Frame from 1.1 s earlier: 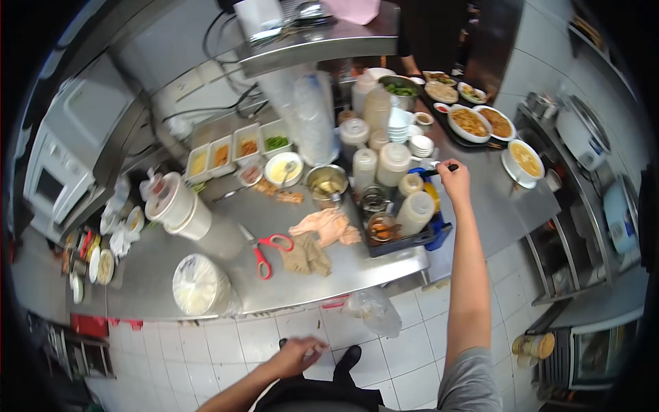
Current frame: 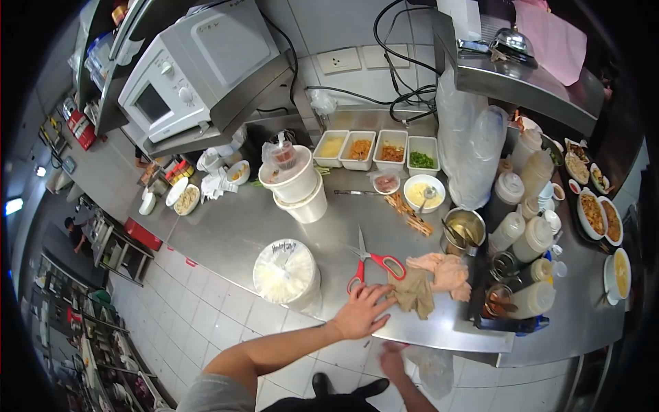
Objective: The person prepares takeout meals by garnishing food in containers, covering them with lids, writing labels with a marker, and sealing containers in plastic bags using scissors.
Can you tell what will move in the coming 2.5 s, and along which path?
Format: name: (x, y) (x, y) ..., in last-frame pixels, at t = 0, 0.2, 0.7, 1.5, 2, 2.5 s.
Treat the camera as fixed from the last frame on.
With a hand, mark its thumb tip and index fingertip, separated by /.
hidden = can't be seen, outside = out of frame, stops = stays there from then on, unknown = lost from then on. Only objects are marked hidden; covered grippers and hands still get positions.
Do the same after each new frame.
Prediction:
left hand: (387, 318)/(394, 300) (387, 316)/(394, 299) (385, 315)/(394, 297) outside outside outside
right hand: (377, 351)/(381, 346) (409, 326)/(413, 322) (414, 327)/(418, 324) outside outside outside

